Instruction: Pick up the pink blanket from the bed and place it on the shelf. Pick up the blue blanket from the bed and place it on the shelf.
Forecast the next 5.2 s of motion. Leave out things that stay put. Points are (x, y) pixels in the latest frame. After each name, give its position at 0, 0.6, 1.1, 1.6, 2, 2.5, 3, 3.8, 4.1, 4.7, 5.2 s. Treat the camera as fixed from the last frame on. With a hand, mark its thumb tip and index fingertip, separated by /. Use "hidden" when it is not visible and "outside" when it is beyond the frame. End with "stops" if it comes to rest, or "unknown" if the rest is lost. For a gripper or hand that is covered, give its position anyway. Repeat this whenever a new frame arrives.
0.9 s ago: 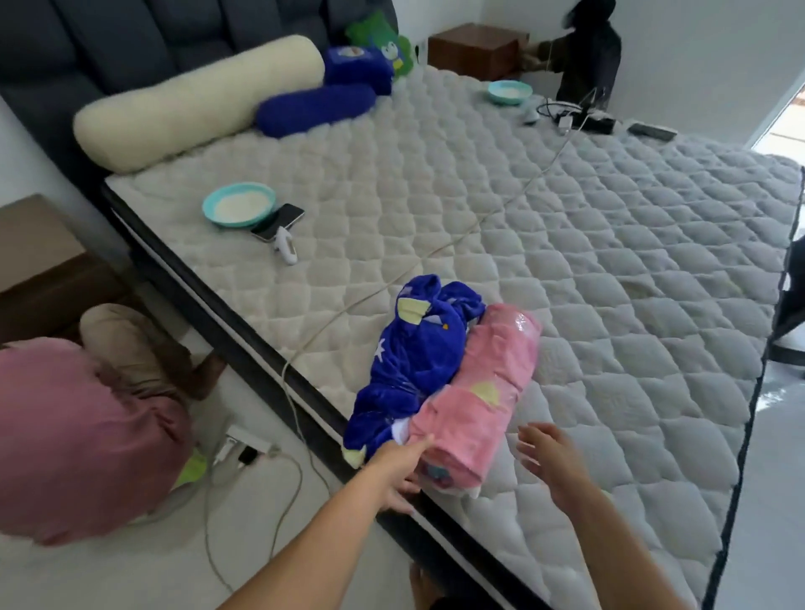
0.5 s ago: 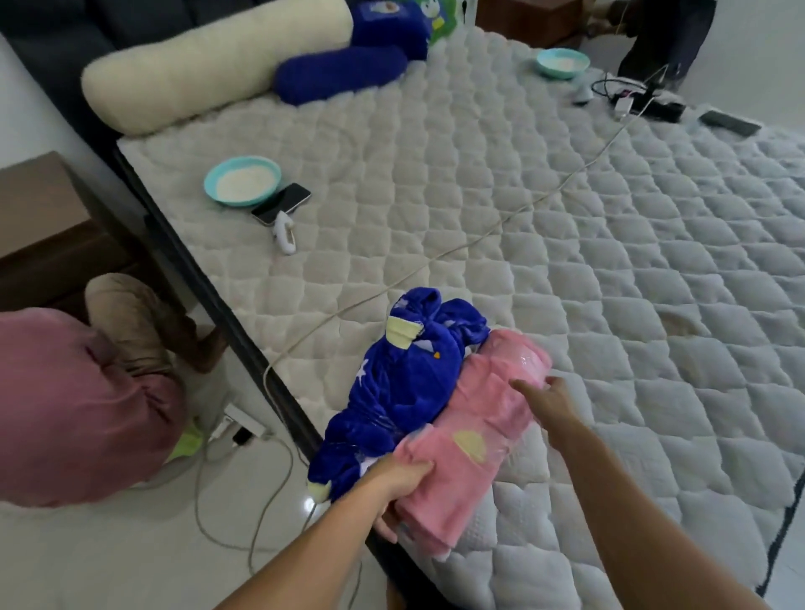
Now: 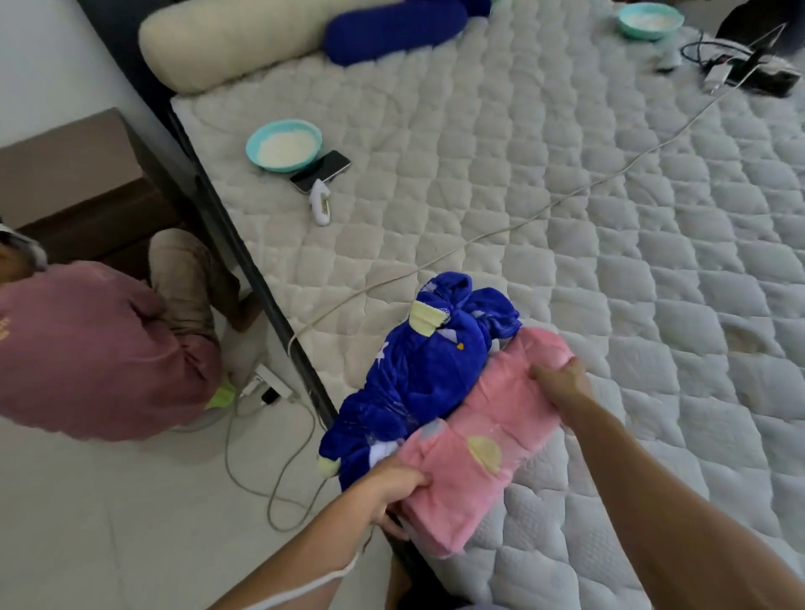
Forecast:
rolled pink blanket: (484, 438) (429, 488) outside outside outside outside outside outside stops
left hand: (430, 477)/(410, 467) (344, 578)/(361, 555) outside outside outside outside outside outside outside (109, 595)/outside (305, 453)/(309, 452)
right hand: (529, 371)/(567, 362) (466, 416)/(524, 396) outside outside unknown

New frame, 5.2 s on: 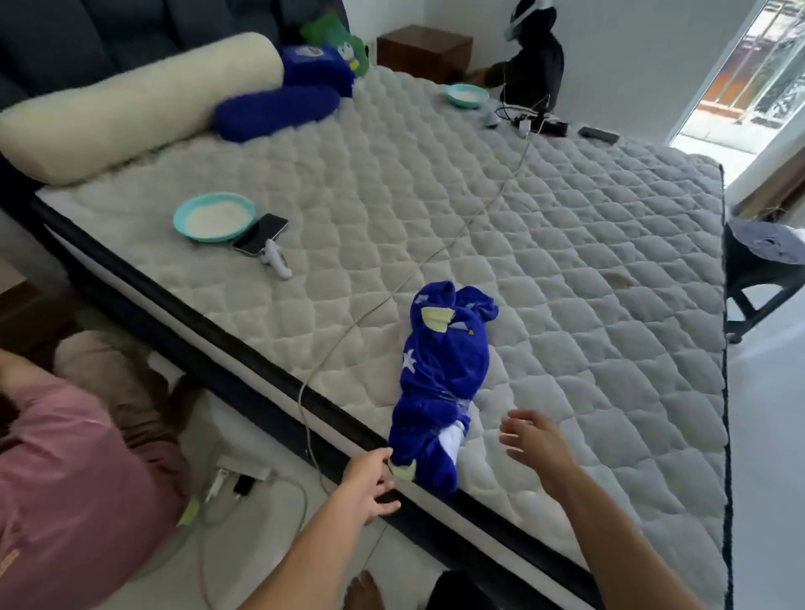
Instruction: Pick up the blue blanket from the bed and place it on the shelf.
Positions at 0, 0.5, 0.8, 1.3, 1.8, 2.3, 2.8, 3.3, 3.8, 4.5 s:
blue star-patterned blanket: (440, 380) (439, 376) (446, 377) (432, 377) outside hidden hidden hidden hidden hidden
left hand: (396, 455)/(390, 461) (390, 416)/(387, 448) (410, 399)/(424, 434) (409, 427)/(412, 433) outside unknown
right hand: (506, 421)/(504, 416) (470, 310)/(477, 319) (430, 315)/(466, 304) (444, 320)/(454, 318) (138, 596)/(154, 540) unknown

